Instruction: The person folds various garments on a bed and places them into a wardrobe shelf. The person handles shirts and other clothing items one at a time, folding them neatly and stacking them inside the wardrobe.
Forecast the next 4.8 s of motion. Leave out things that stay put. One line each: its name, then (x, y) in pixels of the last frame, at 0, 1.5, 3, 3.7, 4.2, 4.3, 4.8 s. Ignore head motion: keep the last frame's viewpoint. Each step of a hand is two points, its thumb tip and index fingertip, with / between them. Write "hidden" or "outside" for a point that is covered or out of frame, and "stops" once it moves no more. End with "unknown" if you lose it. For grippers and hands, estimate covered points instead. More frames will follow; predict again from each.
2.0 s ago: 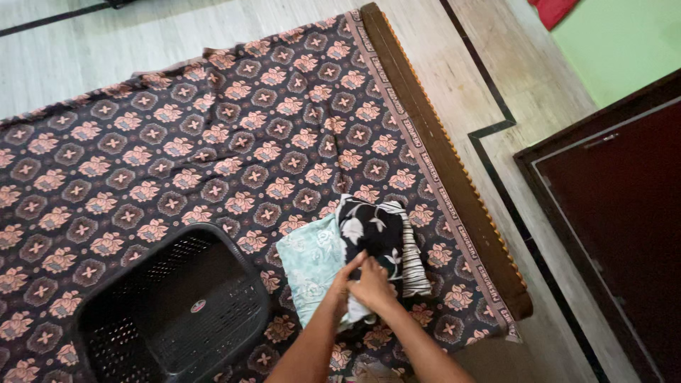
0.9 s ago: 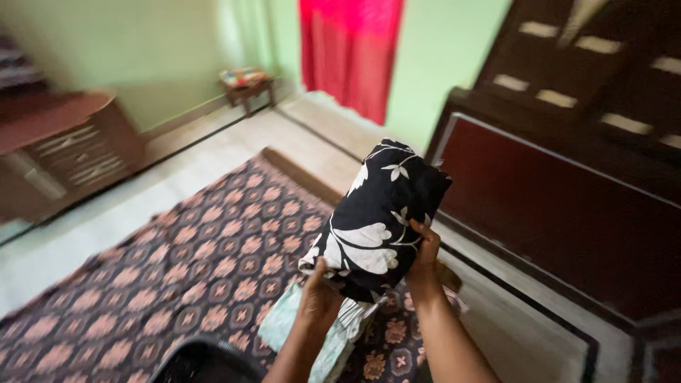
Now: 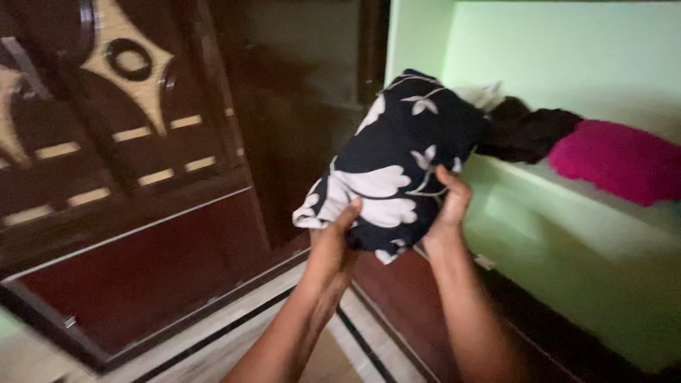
black garment with white flowers: (396, 165) (533, 100) hidden hidden hidden hidden hidden
left hand: (358, 202)/(353, 187) (521, 99)/(519, 103) (252, 220)/(217, 220) outside outside outside outside
right hand: (438, 172)/(426, 152) (563, 98)/(572, 90) (275, 200)/(278, 184) outside outside outside outside

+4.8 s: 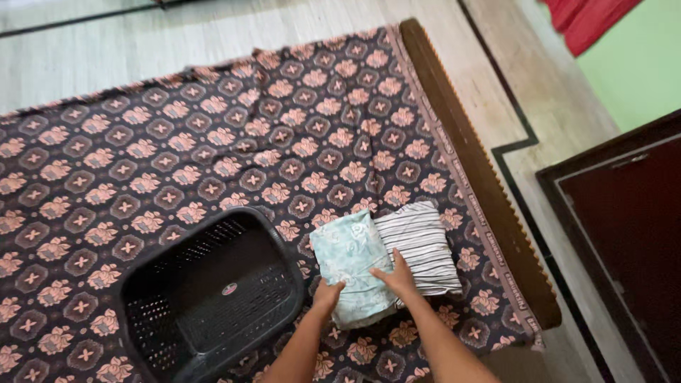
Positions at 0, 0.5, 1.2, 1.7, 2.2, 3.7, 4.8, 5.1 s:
light blue floral garment: (352, 264) (345, 273) (370, 281) hidden hidden hidden hidden hidden
left hand: (345, 280)/(331, 273) (334, 282)/(327, 281) (333, 288)/(355, 290) outside unknown
right hand: (369, 270)/(396, 246) (345, 293)/(363, 260) (390, 284)/(382, 264) unknown

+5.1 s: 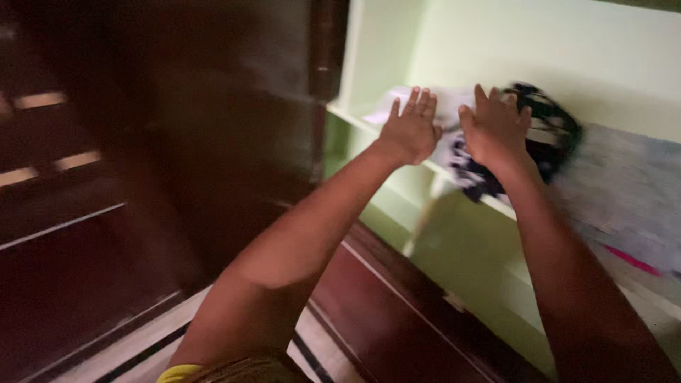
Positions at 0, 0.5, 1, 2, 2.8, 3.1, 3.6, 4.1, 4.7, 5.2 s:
left hand: (440, 126)/(431, 96) (236, 194)/(215, 158) outside outside outside unknown
right hand: (464, 109)/(480, 87) (253, 174)/(263, 143) outside outside outside outside outside outside outside outside

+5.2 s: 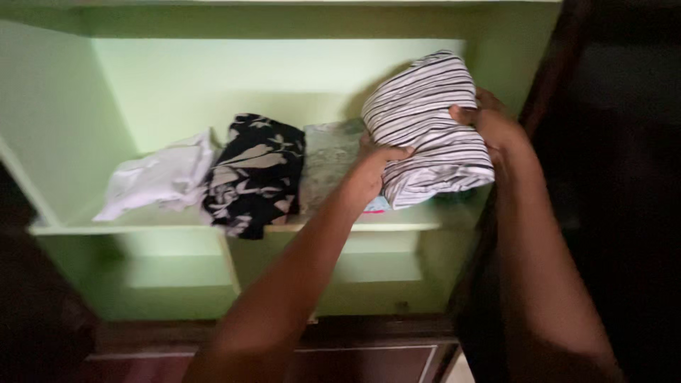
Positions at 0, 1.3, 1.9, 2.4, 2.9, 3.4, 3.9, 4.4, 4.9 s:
black and white striped garment: (428, 130) (423, 153) (420, 165) hidden hidden hidden hidden hidden hidden
left hand: (412, 152)/(392, 126) (432, 173)/(422, 153) (453, 242)/(450, 216) outside unknown
right hand: (450, 109)/(459, 94) (435, 175)/(442, 157) (449, 263)/(475, 238) outside unknown

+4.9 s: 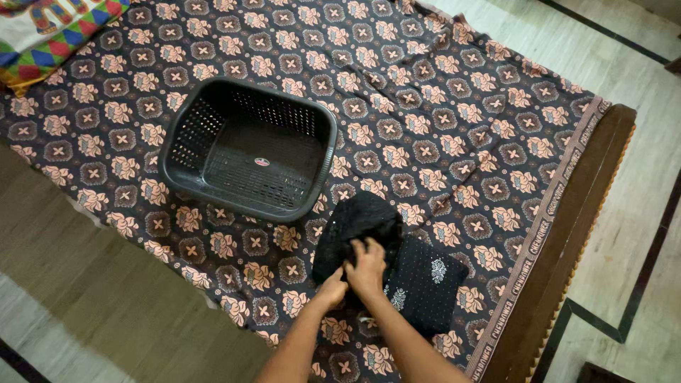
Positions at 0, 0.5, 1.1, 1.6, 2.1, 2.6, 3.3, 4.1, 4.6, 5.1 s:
black sequined garment: (358, 232) (359, 237) (355, 234) (351, 232) (357, 240) (359, 240) (137, 355) hidden hidden hidden
left hand: (346, 287)/(344, 266) (354, 286)/(347, 265) (352, 290)/(347, 266) (354, 292)/(350, 271) (343, 277)/(328, 257) (356, 294)/(344, 269) outside/(152, 356) unknown
right hand: (347, 263)/(360, 240) (367, 246)/(407, 244) (343, 250)/(375, 230) (344, 242)/(363, 219) (366, 246)/(359, 247) (360, 253)/(368, 238) (247, 300)/(234, 294) unknown

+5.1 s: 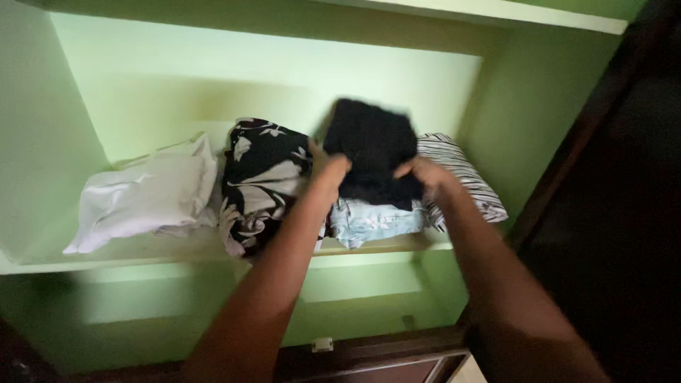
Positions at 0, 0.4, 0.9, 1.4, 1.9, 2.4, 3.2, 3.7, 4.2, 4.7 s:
black sequined garment: (372, 152) (373, 165) (365, 164) (360, 164) (359, 162) (359, 162) hidden hidden hidden hidden
left hand: (346, 164)/(315, 140) (354, 187)/(353, 158) (395, 222)/(381, 188) (400, 227)/(383, 186) (384, 204)/(380, 181) outside/(520, 373) unknown
right hand: (396, 171)/(390, 174) (400, 176)/(404, 155) (339, 154)/(350, 139) (340, 175)/(348, 163) (397, 206)/(398, 187) outside unknown

